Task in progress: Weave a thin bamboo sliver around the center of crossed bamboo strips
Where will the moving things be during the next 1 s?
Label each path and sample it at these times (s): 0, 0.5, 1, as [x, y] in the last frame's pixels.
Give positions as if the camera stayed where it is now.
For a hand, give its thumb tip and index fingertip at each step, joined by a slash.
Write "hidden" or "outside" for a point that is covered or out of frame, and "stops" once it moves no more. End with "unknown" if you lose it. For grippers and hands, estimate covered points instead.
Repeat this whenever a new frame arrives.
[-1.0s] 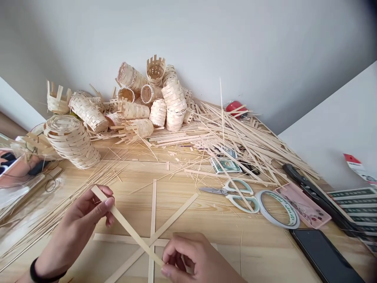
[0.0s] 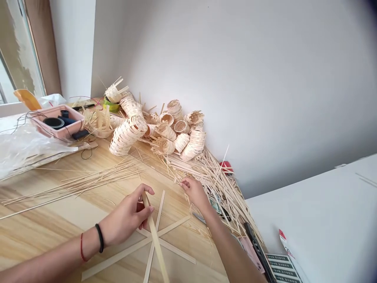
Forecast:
left hand: [157, 205]/[153, 196] [152, 195]/[149, 193] [149, 190]/[146, 189]
right hand: [178, 182]/[180, 185] [183, 172]/[183, 174] [152, 222]/[152, 225]

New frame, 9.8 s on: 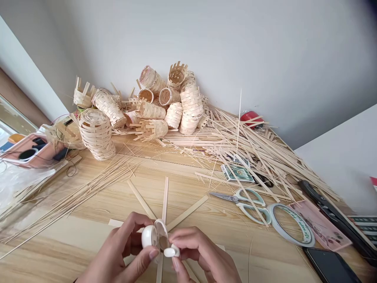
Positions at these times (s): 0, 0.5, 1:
left hand: [156, 244]/[159, 235] [157, 245]/[159, 236] [157, 251]/[159, 242]

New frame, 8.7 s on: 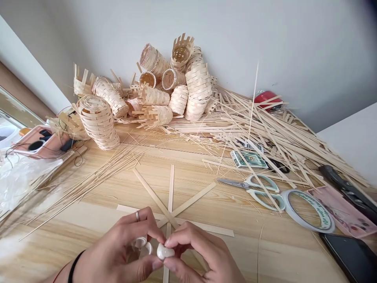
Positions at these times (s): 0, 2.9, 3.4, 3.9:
white earbud charging case: [141, 247] [124, 190] [132, 197] [136, 199]
left hand: [160, 261]/[166, 254] [123, 186]/[131, 179] [132, 210]/[137, 183] [137, 202]/[140, 183]

